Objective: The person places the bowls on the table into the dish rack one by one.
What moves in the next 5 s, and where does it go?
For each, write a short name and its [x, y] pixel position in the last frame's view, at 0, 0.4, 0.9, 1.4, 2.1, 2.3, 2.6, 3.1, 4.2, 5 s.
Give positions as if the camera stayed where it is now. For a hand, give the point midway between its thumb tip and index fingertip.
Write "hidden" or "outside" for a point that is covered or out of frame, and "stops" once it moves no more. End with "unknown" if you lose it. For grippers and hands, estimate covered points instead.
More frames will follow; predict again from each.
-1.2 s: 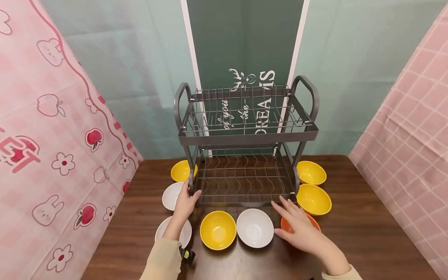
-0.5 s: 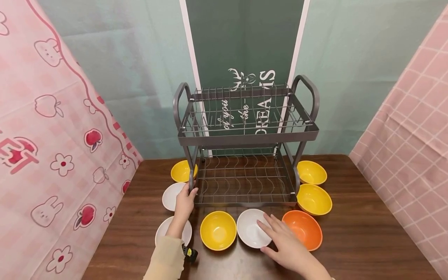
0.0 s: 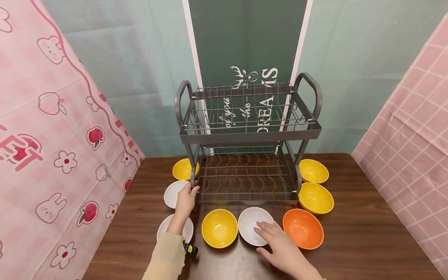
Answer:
white bowl: [255, 226] [255, 226] [257, 226] [258, 226] [260, 225] [260, 223] [261, 219] [254, 213] [249, 208] [249, 209]
left hand: [201, 186] [201, 186] [201, 186] [201, 187] [201, 187] [201, 186] [200, 184] [221, 188] [239, 202] [240, 206]
right hand: [260, 243] [261, 246] [264, 252] [266, 253] [268, 252] [269, 250] [270, 245] [263, 236] [257, 230] [261, 216]

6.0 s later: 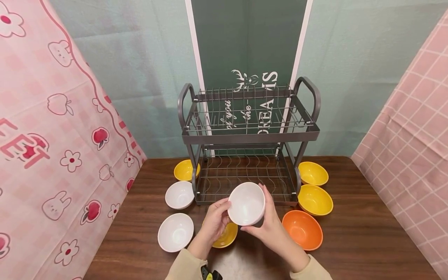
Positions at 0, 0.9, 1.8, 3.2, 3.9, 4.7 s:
white bowl: [246, 204] [234, 184] [228, 160] [219, 158] [216, 158] [213, 157]
left hand: [238, 203] [197, 171] stops
right hand: [257, 209] [243, 187] [235, 161] [222, 155] [217, 153] [216, 154]

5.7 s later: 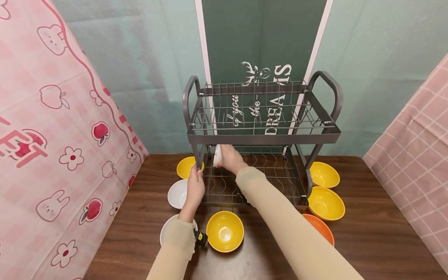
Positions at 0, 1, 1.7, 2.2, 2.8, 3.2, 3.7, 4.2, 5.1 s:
right hand: [221, 153] [224, 153] [235, 148] [243, 160] [268, 189] [284, 207] [295, 224] [294, 240] [298, 247]

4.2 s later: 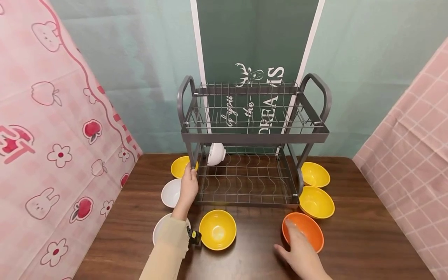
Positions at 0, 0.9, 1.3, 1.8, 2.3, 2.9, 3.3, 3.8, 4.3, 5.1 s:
orange bowl: [303, 232] [303, 232] [303, 232] [301, 234] [294, 227] [276, 221] [269, 220] [263, 219] [262, 221] [254, 212]
left hand: [197, 166] [197, 166] [196, 167] [196, 167] [194, 174] [227, 197] [241, 207] [248, 213] [247, 217] [241, 212]
right hand: [286, 237] [289, 244] [292, 250] [290, 254] [284, 249] [267, 244] [261, 242] [257, 243] [255, 246] [267, 223]

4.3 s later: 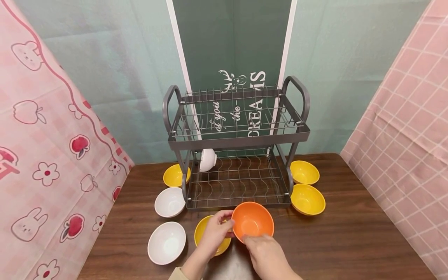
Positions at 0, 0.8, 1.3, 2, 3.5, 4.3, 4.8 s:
orange bowl: [253, 222] [245, 214] [247, 213] [247, 210] [244, 196] [240, 181] [237, 168]
left hand: [240, 219] [233, 216] [238, 217] [237, 214] [186, 180] [189, 177] [189, 177]
right hand: [249, 247] [258, 224] [259, 222] [256, 215] [252, 201] [247, 185] [244, 170]

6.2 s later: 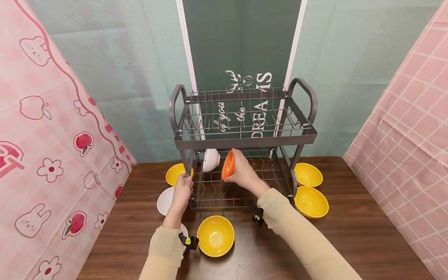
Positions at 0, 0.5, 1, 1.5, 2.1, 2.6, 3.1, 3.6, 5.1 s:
orange bowl: [229, 165] [227, 165] [225, 164] [223, 162] [219, 162] stops
right hand: [233, 164] [231, 164] [229, 163] [225, 162] [221, 160] stops

